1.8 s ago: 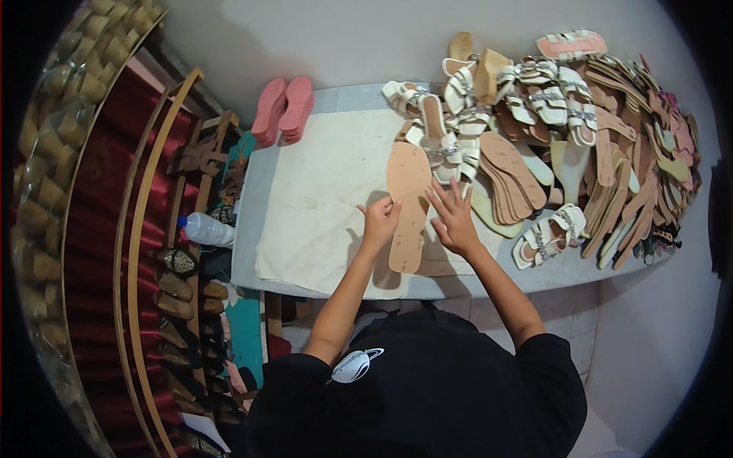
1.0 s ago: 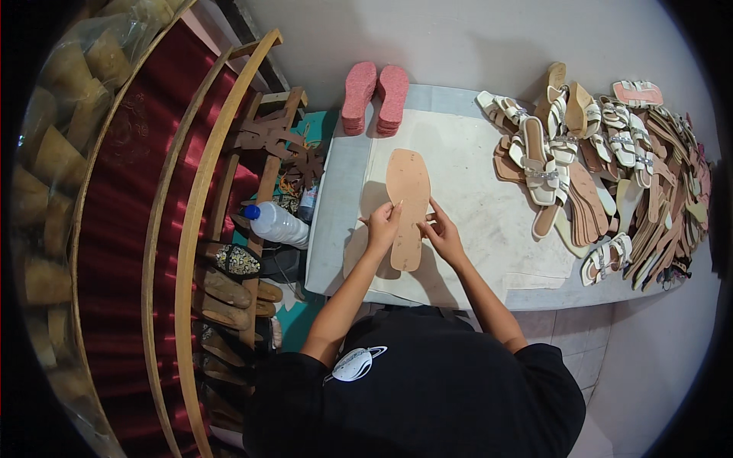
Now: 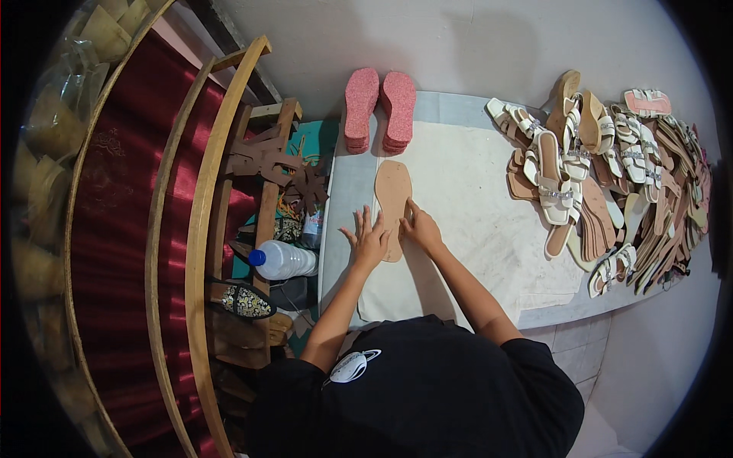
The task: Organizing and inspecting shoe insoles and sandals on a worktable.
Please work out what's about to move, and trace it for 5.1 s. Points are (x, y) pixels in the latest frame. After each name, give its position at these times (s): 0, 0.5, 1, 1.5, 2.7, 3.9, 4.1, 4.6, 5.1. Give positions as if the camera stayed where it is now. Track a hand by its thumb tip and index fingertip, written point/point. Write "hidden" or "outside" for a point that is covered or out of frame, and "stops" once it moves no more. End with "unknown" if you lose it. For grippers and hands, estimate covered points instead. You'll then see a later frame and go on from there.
tan printed insole: (599, 210) (599, 210) (599, 210) (599, 210) (604, 215) (577, 230) (567, 232) (522, 248) (461, 259)
left hand: (389, 234)/(380, 214) (440, 239)/(435, 216) (534, 256)/(538, 234) (583, 250)/(587, 233) (591, 243)/(597, 221) (569, 232)/(559, 209) (558, 237)/(547, 215) (508, 254)/(498, 230) (446, 269)/(442, 251)
right hand: (403, 221)/(412, 197) (445, 237)/(446, 224) (539, 255)/(542, 242) (595, 244)/(598, 235) (602, 243)/(610, 234) (568, 284)/(579, 262) (557, 295)/(554, 274) (531, 265)/(522, 240) (473, 189)/(468, 166)

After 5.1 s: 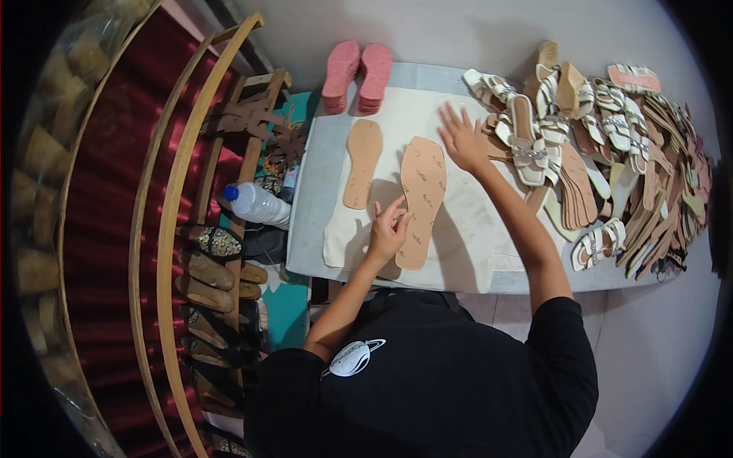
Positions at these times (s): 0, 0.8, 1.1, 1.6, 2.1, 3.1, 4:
tan printed insole: (420, 203) (362, 161) (363, 165) (364, 165) (364, 165) (359, 157) (359, 157)
left hand: (409, 216)/(404, 198) (354, 168)/(353, 162) (357, 175)/(355, 167) (359, 177)/(357, 167) (359, 175)/(357, 165) (479, 211)/(485, 196) (561, 218)/(578, 192)
right hand: (435, 138)/(430, 117) (373, 176)/(383, 154) (374, 178)/(383, 155) (374, 179)/(384, 158) (373, 177)/(384, 158) (483, 215)/(490, 198) (576, 215)/(585, 204)

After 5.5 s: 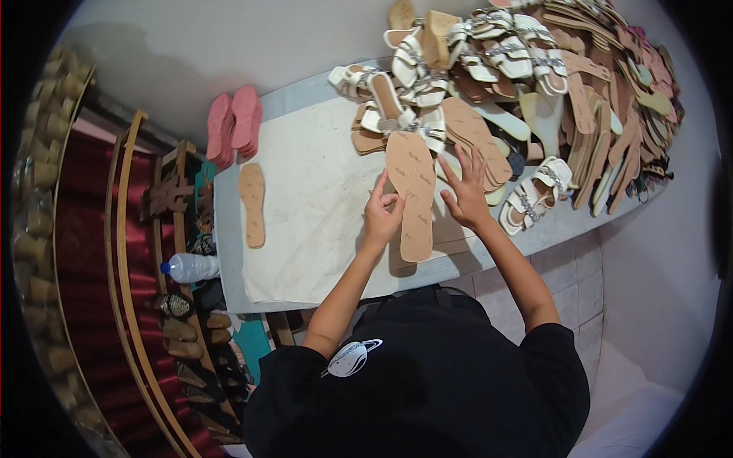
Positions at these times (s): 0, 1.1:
tan printed insole: (415, 196) (260, 224)
left hand: (403, 199)/(385, 172) (259, 228)/(249, 214)
right hand: (438, 194)/(440, 160) (277, 221)/(275, 197)

